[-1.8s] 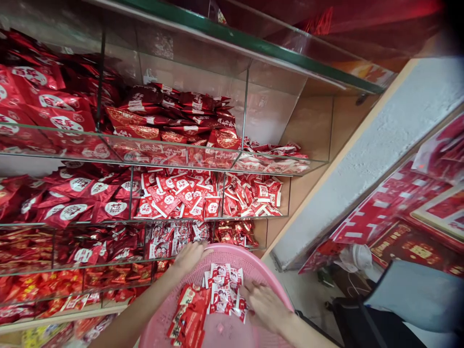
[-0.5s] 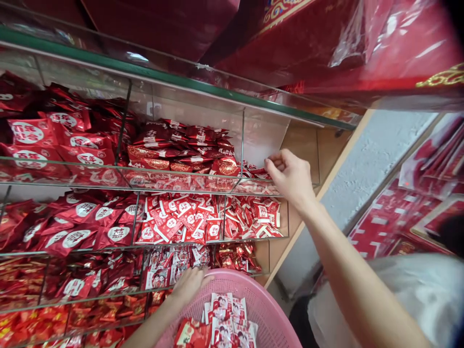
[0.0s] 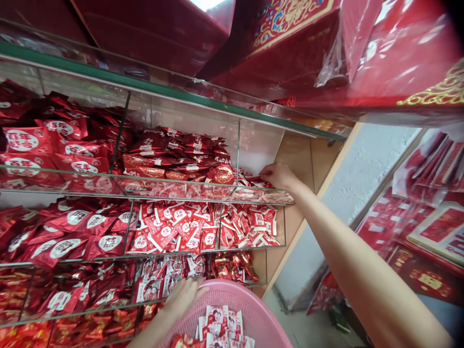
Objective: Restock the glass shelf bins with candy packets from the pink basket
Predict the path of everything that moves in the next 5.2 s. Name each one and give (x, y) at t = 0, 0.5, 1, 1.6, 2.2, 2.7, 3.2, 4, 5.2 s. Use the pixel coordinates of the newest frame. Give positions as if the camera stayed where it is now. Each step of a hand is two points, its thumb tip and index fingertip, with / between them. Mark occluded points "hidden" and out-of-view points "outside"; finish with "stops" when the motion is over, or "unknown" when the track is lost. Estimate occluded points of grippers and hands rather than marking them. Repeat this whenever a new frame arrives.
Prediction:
pink plastic basket: (220, 327) (221, 325) (222, 340) outside outside outside outside (221, 321) (222, 331)
red and white candy packet: (264, 176) (263, 161) (235, 256) (242, 299) (236, 309) (231, 316) (229, 314) hidden hidden
red and white candy packet: hidden hidden hidden hidden hidden hidden hidden (270, 176) (286, 163)
right hand: (262, 176)/(259, 177) (278, 160)/(276, 161) (254, 275)/(244, 266) (250, 301)/(248, 307) (231, 301)/(226, 294) (244, 330)/(239, 311) (246, 320)/(235, 312) (274, 179)/(265, 177) (282, 176)/(283, 163)

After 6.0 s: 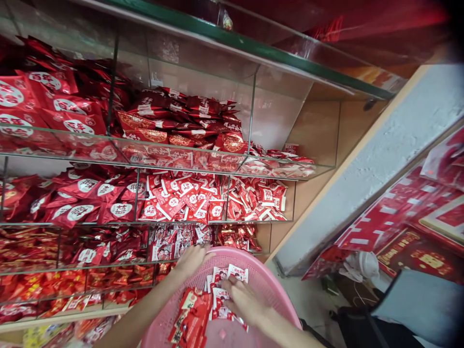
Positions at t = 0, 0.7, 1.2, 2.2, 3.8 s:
pink plastic basket: (221, 315) (222, 313) (222, 312) (226, 283) (222, 312)
red and white candy packet: hidden hidden hidden (272, 151) (232, 272)
right hand: (230, 303)/(222, 291) (230, 297)/(223, 292) (226, 296)/(226, 282) (265, 166)/(266, 161) (242, 285)/(235, 288)

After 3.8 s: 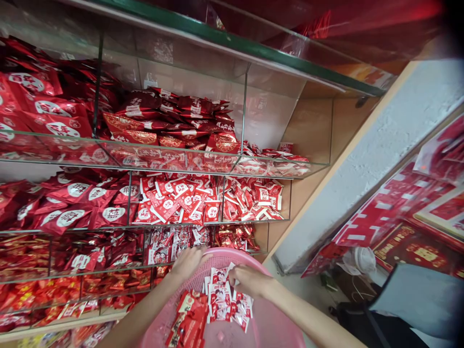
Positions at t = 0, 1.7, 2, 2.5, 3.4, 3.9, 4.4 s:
pink plastic basket: (220, 315) (219, 316) (226, 299) (226, 280) (226, 275) (222, 305) (219, 315)
red and white candy packet: hidden hidden hidden hidden (278, 135) (289, 187) (221, 270)
right hand: (240, 287)/(233, 290) (253, 304)/(244, 290) (244, 259)/(247, 259) (287, 136)/(285, 132) (291, 126)/(291, 130) (302, 198)/(303, 197) (228, 263)/(231, 266)

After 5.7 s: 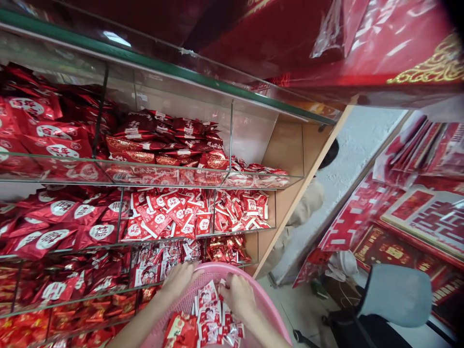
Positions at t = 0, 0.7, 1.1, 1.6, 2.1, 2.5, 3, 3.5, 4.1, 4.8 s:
pink plastic basket: (218, 320) (212, 330) (214, 337) (212, 341) (214, 331) (215, 306) (216, 292) (218, 293) (217, 303) (217, 323)
red and white candy packet: hidden hidden hidden hidden hidden hidden hidden hidden (247, 165) (281, 150)
right hand: (227, 285)/(227, 288) (225, 288)/(219, 285) (209, 308)/(208, 308) (236, 291)/(236, 289) (243, 287)/(239, 288) (267, 160)/(266, 167) (248, 157)/(255, 165) (246, 158)/(253, 166) (245, 165)/(249, 168) (284, 145)/(275, 150)

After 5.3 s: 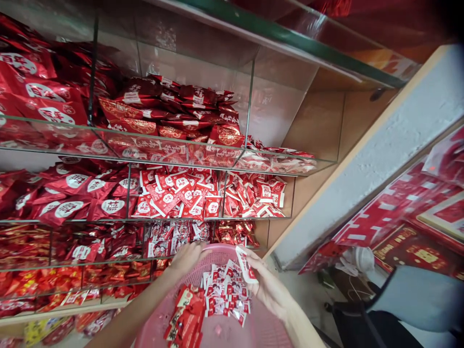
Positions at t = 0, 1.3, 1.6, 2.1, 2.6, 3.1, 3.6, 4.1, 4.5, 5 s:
pink plastic basket: (218, 313) (217, 316) (217, 314) (222, 295) (223, 280) (224, 277) (224, 278) (223, 293) (219, 311) (218, 315)
red and white candy packet: (246, 266) hidden (236, 274) (236, 273) (236, 271) (237, 269) (237, 269) (237, 271) hidden hidden
red and white candy packet: hidden hidden hidden hidden hidden (269, 147) (286, 115) (242, 236) (238, 253) (233, 264)

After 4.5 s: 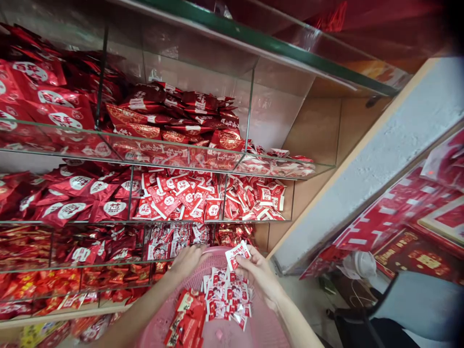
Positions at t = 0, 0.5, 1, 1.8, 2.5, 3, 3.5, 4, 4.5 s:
pink plastic basket: (218, 315) (218, 320) (218, 318) (217, 315) (224, 293) (223, 284) (224, 278) (223, 276) (224, 286)
red and white candy packet: (238, 256) (233, 267) (211, 278) (206, 282) stops
right hand: (238, 257)/(238, 250) (232, 268)/(232, 258) (211, 283)/(205, 270) (214, 282)/(204, 279) (226, 238)/(211, 229) (251, 130)/(246, 131) (238, 140)/(234, 137) (242, 135)/(241, 111) (245, 130)/(249, 118)

